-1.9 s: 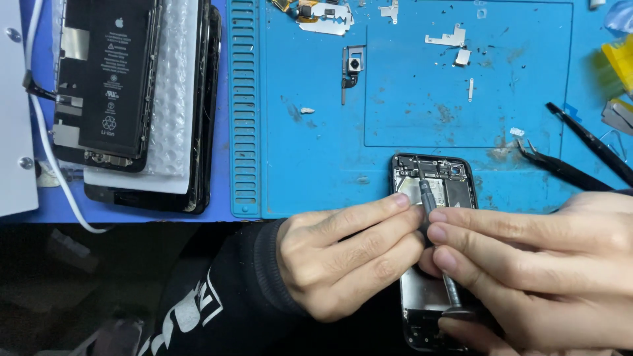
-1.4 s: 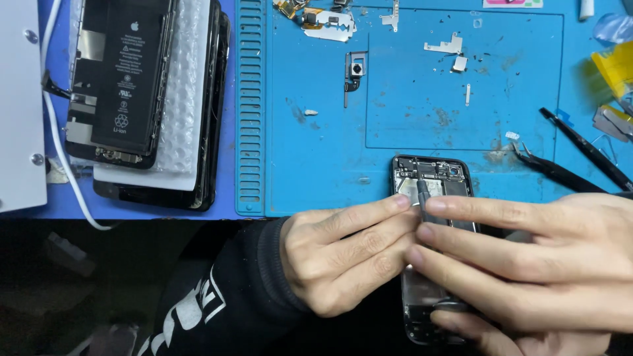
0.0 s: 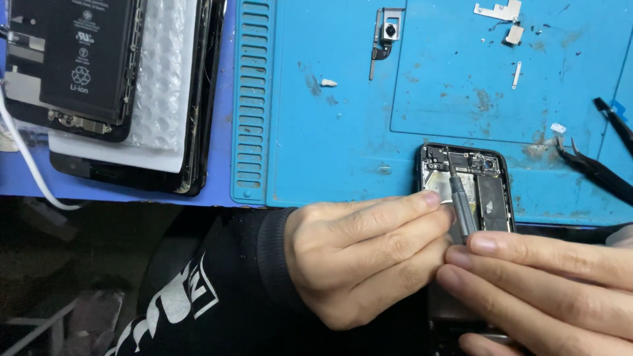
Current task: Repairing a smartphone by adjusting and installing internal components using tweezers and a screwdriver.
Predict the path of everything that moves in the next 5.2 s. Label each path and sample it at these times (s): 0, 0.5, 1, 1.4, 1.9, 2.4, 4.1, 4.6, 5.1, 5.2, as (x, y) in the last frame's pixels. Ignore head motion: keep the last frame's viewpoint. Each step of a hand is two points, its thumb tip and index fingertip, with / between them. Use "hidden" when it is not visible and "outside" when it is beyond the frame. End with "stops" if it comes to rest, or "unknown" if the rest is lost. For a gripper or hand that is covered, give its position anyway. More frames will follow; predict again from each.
opened black smartphone chassis: (468, 245) (469, 247) (472, 249) (471, 248) (469, 247) (466, 246) (473, 224) (472, 231) (465, 229) (462, 229)
gray metal precision screwdriver: (468, 229) (469, 233) (472, 231) (470, 232) (470, 235) (467, 240) hidden hidden (566, 156) (562, 156)
left hand: (412, 242)/(439, 229) (412, 247)/(441, 229) (411, 247)/(442, 230) (412, 246)/(443, 230) (413, 241)/(439, 231) (413, 246)/(438, 228) (414, 241)/(432, 231) (414, 230)/(430, 230) (404, 228)/(422, 229) (404, 229)/(420, 230)
right hand: (469, 328)/(469, 285) (474, 320)/(477, 287) (479, 293)/(476, 278) (478, 298)/(475, 278) (491, 273)/(480, 305) (490, 264)/(494, 284) unknown

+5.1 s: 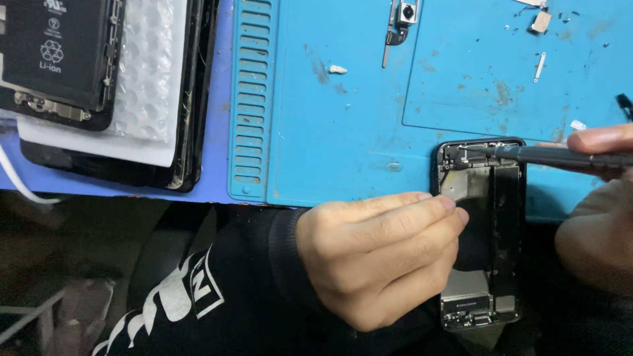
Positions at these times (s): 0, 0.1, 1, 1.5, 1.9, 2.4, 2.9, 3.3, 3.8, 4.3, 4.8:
opened black smartphone chassis: (480, 234) (477, 234) (481, 234) (480, 239) (477, 241) (480, 239) (480, 240) (481, 242) (480, 241) (494, 246) (498, 248)
gray metal precision screwdriver: (574, 158) (569, 157) (574, 138) (579, 150) (582, 142) (580, 149) (579, 153) (579, 153) (575, 153) (582, 165) (588, 150)
left hand: (414, 231)/(433, 232) (414, 232)/(431, 233) (413, 242)/(429, 236) (416, 246)/(430, 239) (416, 246)/(435, 240) (420, 247)/(434, 239) (421, 244)/(437, 241) (421, 245)/(434, 243) (421, 248)/(438, 242) (431, 259)/(454, 242) (433, 257)/(462, 243)
right hand: (589, 168)/(580, 160) (619, 171)/(581, 166) (585, 151)/(558, 148) (603, 186)/(579, 144) (535, 182)/(600, 141) (530, 207)/(595, 112) (543, 182)/(591, 117) (531, 193)/(600, 127) (530, 196)/(591, 145) (567, 186)/(625, 126) (573, 143)/(590, 141)

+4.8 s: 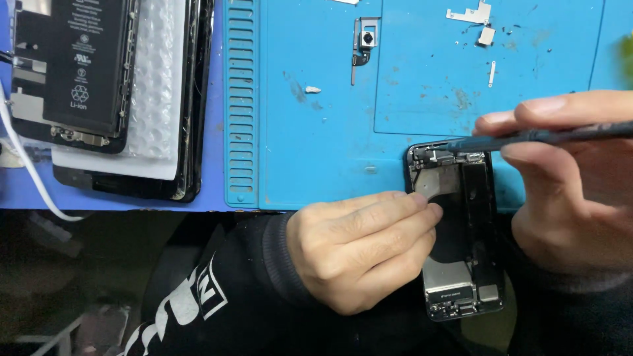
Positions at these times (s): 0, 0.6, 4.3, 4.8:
opened black smartphone chassis: (456, 228) (452, 225) (459, 207) (458, 208)
gray metal precision screwdriver: (539, 136) (562, 138) (561, 152) (561, 152)
left hand: (402, 243)/(425, 227) (397, 237)/(421, 224) (412, 217)/(430, 209) (405, 221)/(428, 211)
right hand: (525, 132)/(539, 129) (611, 149)/(577, 148) unknown

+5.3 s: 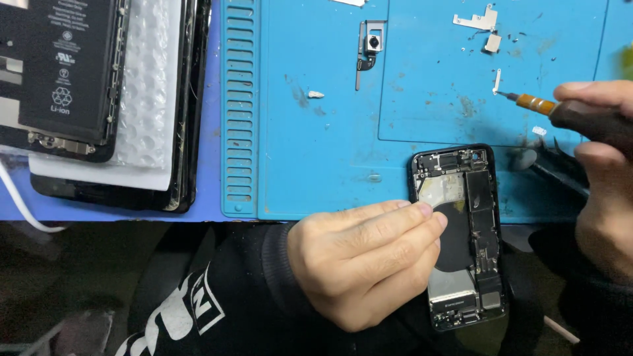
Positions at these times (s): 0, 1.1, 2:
screwdriver with orange collar and dark handle: (579, 116) (549, 111) (539, 136)
left hand: (406, 249)/(427, 238) (397, 237)/(412, 231) (399, 242)/(415, 234)
right hand: (567, 135)/(567, 102) (550, 130)/(565, 115) (506, 139)/(519, 95)

